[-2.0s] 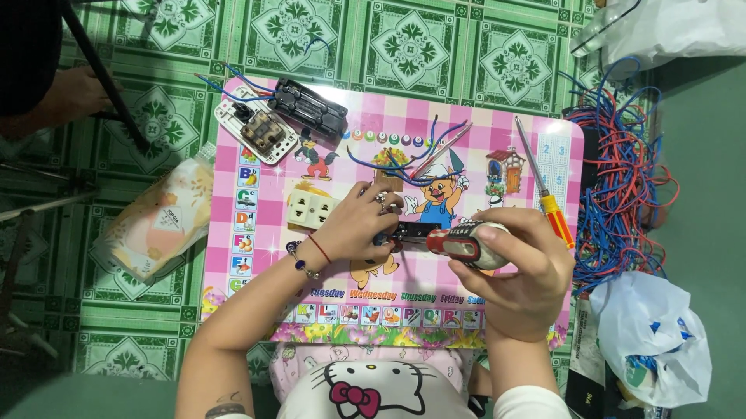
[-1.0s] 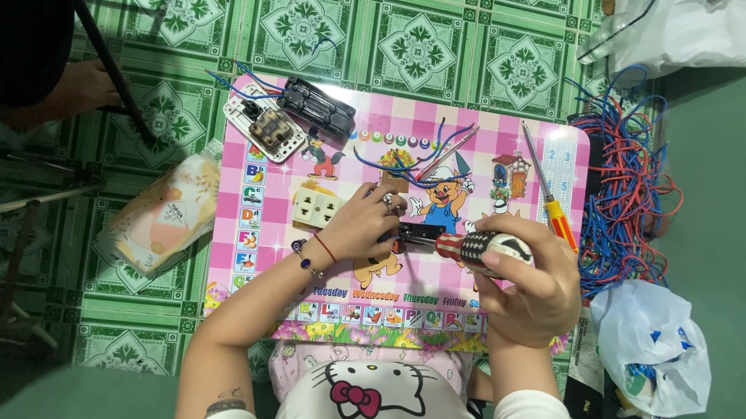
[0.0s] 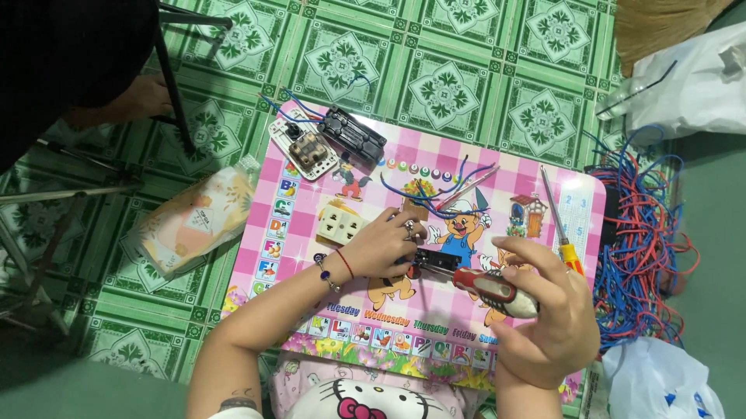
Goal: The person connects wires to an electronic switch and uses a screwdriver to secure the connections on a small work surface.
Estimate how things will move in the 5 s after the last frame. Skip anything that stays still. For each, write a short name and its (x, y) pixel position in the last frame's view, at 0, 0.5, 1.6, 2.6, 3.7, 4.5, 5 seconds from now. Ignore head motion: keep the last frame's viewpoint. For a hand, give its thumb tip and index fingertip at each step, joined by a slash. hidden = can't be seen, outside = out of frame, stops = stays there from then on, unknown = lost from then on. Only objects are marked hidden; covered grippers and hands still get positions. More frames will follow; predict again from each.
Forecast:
flag-pattern screwdriver: (476, 283) (481, 274) (476, 274) (473, 282) (487, 285) (490, 283) (486, 295)
left hand: (407, 264)/(403, 259) (410, 269)/(411, 249) (416, 267)/(417, 241) (424, 281)/(414, 250) (405, 265)/(400, 261) (405, 269)/(399, 266) (405, 270)/(401, 267)
right hand: (485, 315)/(507, 272) (511, 303)/(510, 259) (499, 304)/(535, 278) (490, 311)/(525, 286) (490, 309)/(538, 304) (492, 322)/(538, 295) (490, 348)/(526, 316)

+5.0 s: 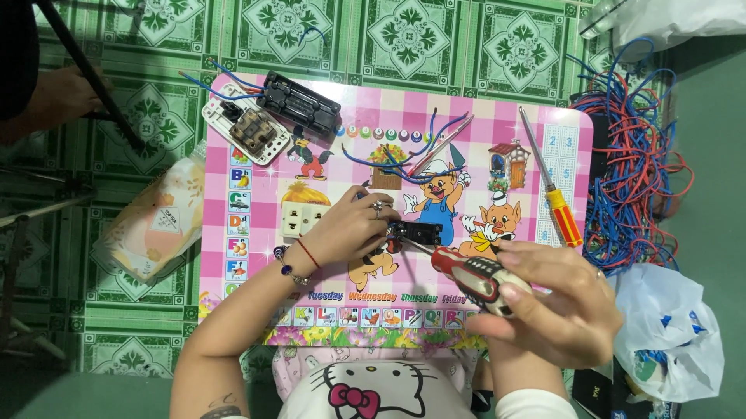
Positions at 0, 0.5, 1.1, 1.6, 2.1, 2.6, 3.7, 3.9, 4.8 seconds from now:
flag-pattern screwdriver: (463, 270) (458, 274) (456, 255) (449, 259) (452, 257) (455, 257) (452, 257) (452, 258) (439, 264)
left hand: (385, 237)/(381, 234) (385, 237)/(381, 234) (386, 238)/(381, 235) (386, 238)/(384, 235) (386, 239)/(384, 235) (386, 238)/(383, 235) (391, 243)/(405, 219) stops
right hand: (470, 325)/(506, 290) (467, 324)/(493, 302) (475, 317)/(497, 272) (479, 317)/(505, 284) (459, 311)/(495, 274) (475, 314)/(505, 278) (457, 303)/(497, 281) (451, 292)/(499, 276) (446, 315)/(475, 290)

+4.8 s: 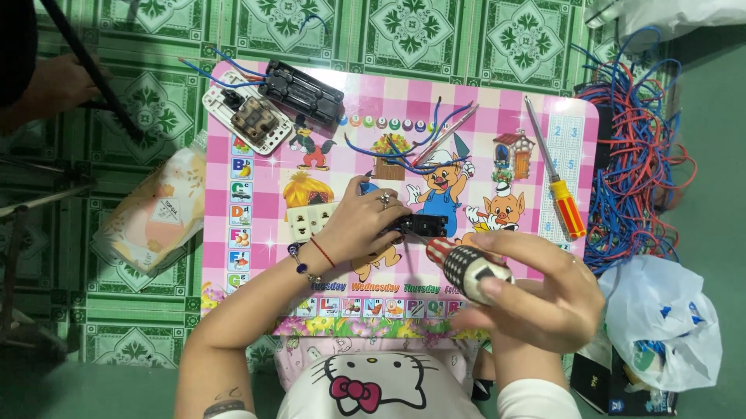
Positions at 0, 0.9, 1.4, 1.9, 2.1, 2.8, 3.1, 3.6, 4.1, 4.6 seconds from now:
flag-pattern screwdriver: (455, 261) (488, 243) (644, 321) (627, 255) (545, 170) (491, 169) stops
left hand: (398, 233)/(409, 209) (398, 232)/(407, 209) (387, 231)/(388, 217) (390, 229)/(388, 218) (392, 228)/(390, 217) (393, 228)/(393, 216) (394, 227)/(391, 220) (392, 229)/(390, 223) (393, 217)/(389, 213) (394, 217)/(391, 212)
right hand: (456, 309)/(487, 285) (508, 303)/(568, 267) (745, 411)/(742, 344) (631, 208)/(693, 218) (519, 129)/(540, 110) (444, 193)/(461, 169) (419, 236)/(424, 213) stops

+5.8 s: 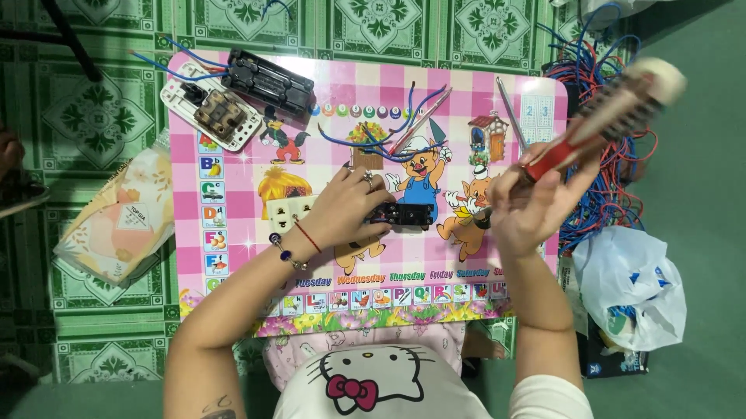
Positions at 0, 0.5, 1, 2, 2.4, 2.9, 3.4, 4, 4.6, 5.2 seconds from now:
flag-pattern screwdriver: (577, 142) (466, 171) (476, 199) (473, 210) (475, 220) (476, 226) (473, 230) (472, 224) (471, 218) (474, 218)
right hand: (562, 173)/(597, 135) (458, 191)/(492, 155) (458, 220)/(442, 205) (478, 213)/(507, 206) (485, 254)/(508, 223) (479, 242)/(500, 232) (468, 237)/(501, 234) (480, 264)/(505, 236) (476, 249)/(494, 214) (444, 236)/(505, 219)

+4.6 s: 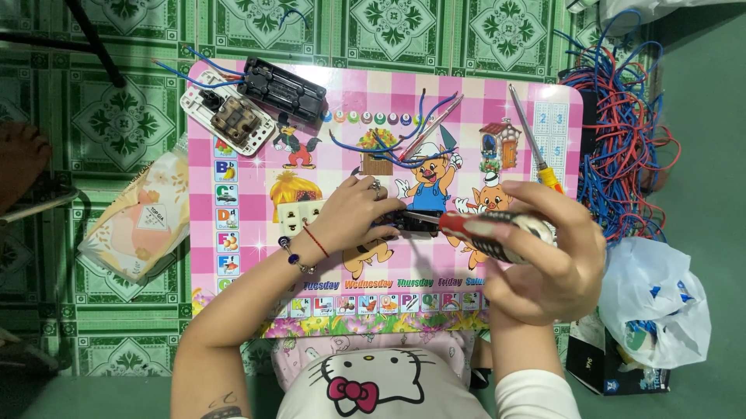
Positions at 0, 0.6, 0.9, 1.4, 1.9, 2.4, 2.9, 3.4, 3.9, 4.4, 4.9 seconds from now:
left hand: (399, 233)/(400, 205) (398, 233)/(401, 204) (398, 233)/(400, 203) (398, 232)/(401, 203) (397, 233)/(400, 203) (399, 235)/(397, 201) (385, 216)/(384, 203) (387, 216)/(384, 207) (383, 216)/(380, 211) stops
right hand: (482, 259)/(499, 224) (450, 246)/(509, 230) (463, 231)/(498, 232) (457, 249)/(501, 229) (472, 254)/(502, 229) (478, 255)/(503, 231) (475, 241)/(511, 240) (475, 244)/(509, 243) (475, 243)/(509, 243) (473, 256)/(504, 262) (482, 259)/(504, 245)

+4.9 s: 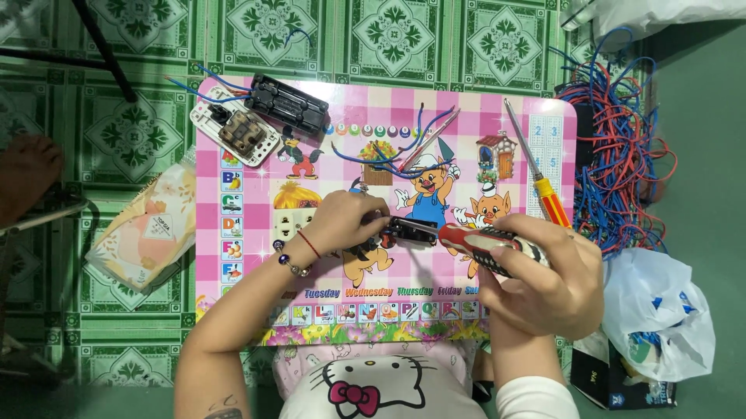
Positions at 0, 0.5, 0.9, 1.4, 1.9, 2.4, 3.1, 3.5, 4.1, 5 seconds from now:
flag-pattern screwdriver: (472, 242) (470, 240) (470, 242) (468, 241) (469, 246) (460, 254) (452, 255) (447, 252) (453, 257) (459, 260)
left hand: (383, 218)/(381, 216) (383, 216)/(379, 214) (382, 217)/(377, 217) (380, 216)/(377, 214) (378, 215)/(377, 212) (377, 214)/(377, 212) (380, 215)/(378, 203) (387, 237)/(393, 201) (387, 232)/(393, 207) (388, 234)/(392, 210)
right hand: (478, 263)/(498, 248) (481, 258)/(499, 246) (478, 259)/(497, 244) (474, 254)/(492, 238) (465, 253)/(489, 251) (458, 271)/(485, 268) (447, 263)/(462, 268) (434, 254)/(453, 260) (451, 274)/(470, 270) (463, 264)/(481, 263)

